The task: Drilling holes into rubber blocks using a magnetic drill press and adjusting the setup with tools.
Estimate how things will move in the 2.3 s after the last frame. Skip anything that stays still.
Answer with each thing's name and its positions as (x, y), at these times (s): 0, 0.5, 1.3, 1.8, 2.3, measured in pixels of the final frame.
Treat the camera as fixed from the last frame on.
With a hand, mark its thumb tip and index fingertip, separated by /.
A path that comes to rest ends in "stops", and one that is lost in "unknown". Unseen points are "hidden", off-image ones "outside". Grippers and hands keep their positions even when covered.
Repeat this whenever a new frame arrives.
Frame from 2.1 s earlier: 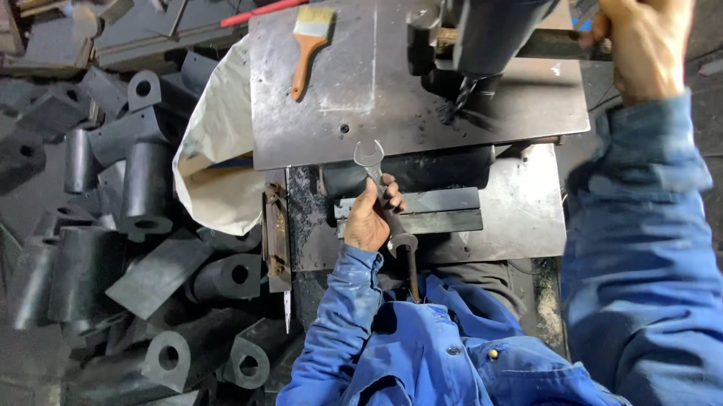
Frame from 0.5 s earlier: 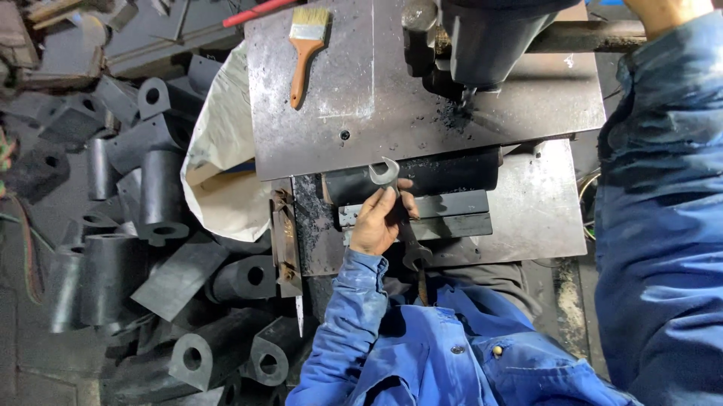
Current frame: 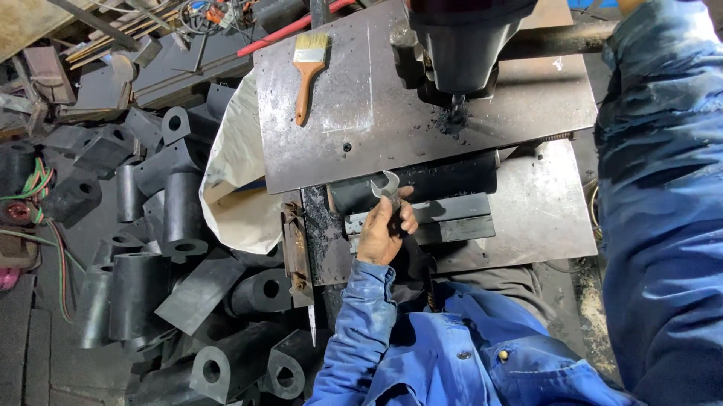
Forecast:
left hand: (381, 197)/(409, 190) (375, 193)/(411, 187) (380, 193)/(394, 197) (375, 193)/(403, 194) (383, 193)/(407, 186)

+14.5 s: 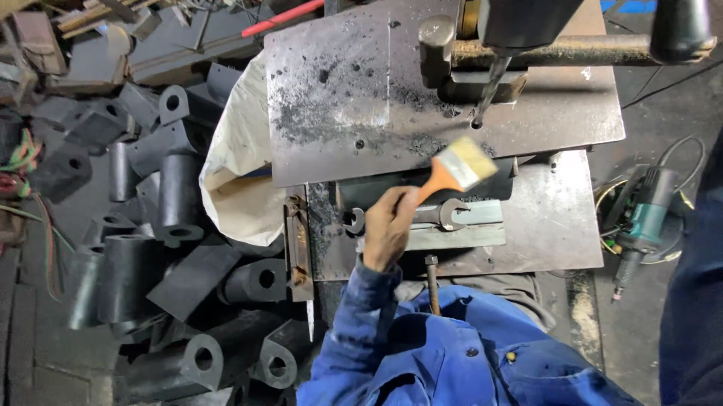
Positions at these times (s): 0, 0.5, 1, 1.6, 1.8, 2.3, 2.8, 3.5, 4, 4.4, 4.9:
orange-handled paintbrush: (445, 176) (363, 173) (365, 165) (376, 176) (381, 174) (355, 117) (370, 95) (246, 88) (251, 110) (293, 126) (336, 150)
red and grey magnetic drill head: hidden (512, 26) (510, 41) (484, 51) (484, 54) (487, 42) stops
drill feed lever with black grip: hidden outside (615, 10) (610, 30) (633, 34) (646, 33) stops
left hand: (405, 195)/(409, 191) (344, 201)/(347, 190) (349, 199)/(356, 188) (359, 207)/(367, 195) (363, 206)/(371, 195) (364, 147)/(366, 146) (360, 118)/(362, 110) (253, 102)/(277, 126) (266, 119)/(267, 122) (286, 144)/(294, 156) (324, 168)/(327, 165)

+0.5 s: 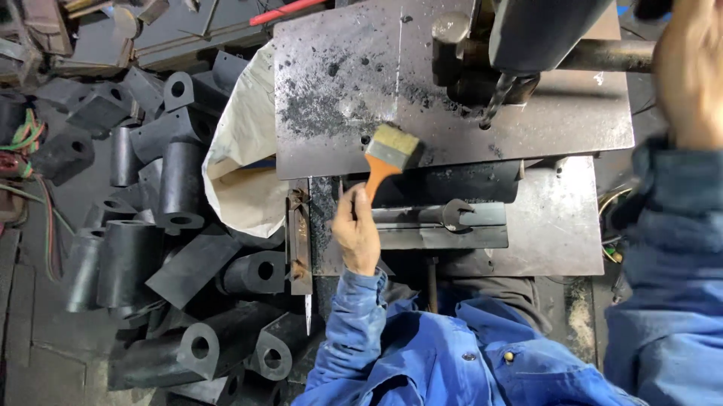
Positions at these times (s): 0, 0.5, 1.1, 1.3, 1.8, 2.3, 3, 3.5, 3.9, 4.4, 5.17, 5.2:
orange-handled paintbrush: (383, 166) (384, 158) (395, 171) (401, 169) (377, 108) (396, 87) (265, 71) (271, 95) (312, 113) (356, 141) (330, 147) (342, 149)
red and grey magnetic drill head: (542, 28) (543, 42) (520, 50) (522, 52) (527, 39) stops
drill feed lever with black grip: (652, 7) (652, 18) (651, 37) (677, 43) (686, 43) stops
left hand: (359, 193)/(363, 183) (364, 192)/(370, 181) (374, 201)/(381, 189) (377, 200)/(386, 190) (382, 141)/(383, 140) (381, 110)/(383, 102) (270, 86)/(292, 113) (283, 104)/(284, 108) (302, 132)/(308, 145) (342, 158)/(342, 156) (317, 179)/(317, 165) (321, 179)/(322, 164)
right hand: (691, 27)/(679, 20) (717, 67)/(698, 40) (720, 52)/outside outside (607, 85)/(597, 77) (575, 105)/(577, 101) (577, 107)/(578, 106) (574, 110)/(576, 104) (574, 112)/(573, 106) (577, 108)/(575, 102) stops

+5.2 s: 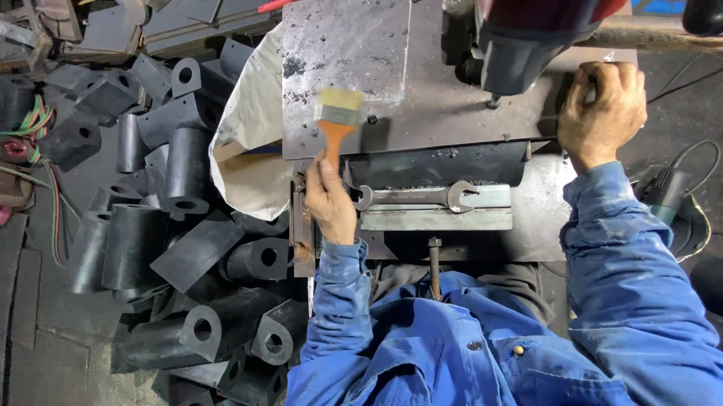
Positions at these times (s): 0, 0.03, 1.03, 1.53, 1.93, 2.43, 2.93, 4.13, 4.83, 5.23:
double open-ended steel wrench: (415, 197) (415, 197) (415, 197) (418, 197) (422, 202) (434, 224) (470, 212) (446, 190) (425, 185) (441, 198)
orange-handled paintbrush: (336, 130) (347, 131) (353, 79) stops
left hand: (323, 164)/(323, 151) (327, 163)/(328, 150) (438, 207)/(428, 194) (433, 206)/(426, 191) (419, 216)/(422, 197) (445, 218)/(431, 216) (430, 205)/(432, 207) (388, 179)/(401, 180) (363, 186)/(387, 174) (383, 196)/(394, 193)
right hand: (587, 86)/(589, 83) (586, 85)/(589, 83) (591, 86)/(592, 83) (499, 170)/(507, 151) (454, 216)/(451, 199) (448, 260)/(449, 246) (477, 263)/(473, 255) (516, 188)/(512, 164) (484, 170)/(479, 161) (492, 180)/(486, 170)

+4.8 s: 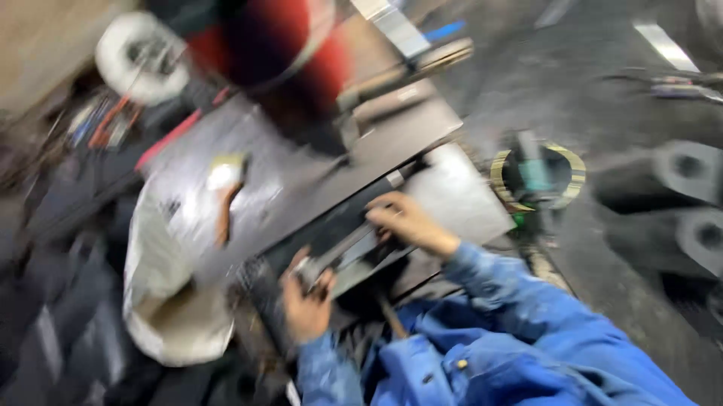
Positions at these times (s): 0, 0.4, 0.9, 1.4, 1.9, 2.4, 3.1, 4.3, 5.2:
double open-ended steel wrench: (345, 247) (350, 256) (347, 252) (360, 242) (387, 240) (397, 213) (390, 220) (396, 214) (382, 235)
left hand: (283, 278)/(303, 256) (302, 279)/(311, 271) (285, 282)/(304, 268) (322, 277)/(306, 256) (341, 273)/(323, 255) (330, 269)/(329, 260) (327, 263)/(326, 257) (328, 270)/(322, 255) (318, 268)/(328, 247)
right hand: (372, 216)/(370, 209) (379, 222)/(374, 215) (392, 228)/(387, 226) (402, 219)/(400, 204) (438, 213)/(430, 209) (444, 174)/(437, 182) (419, 182)/(411, 180) (427, 170)/(426, 151) (427, 198)/(427, 199)

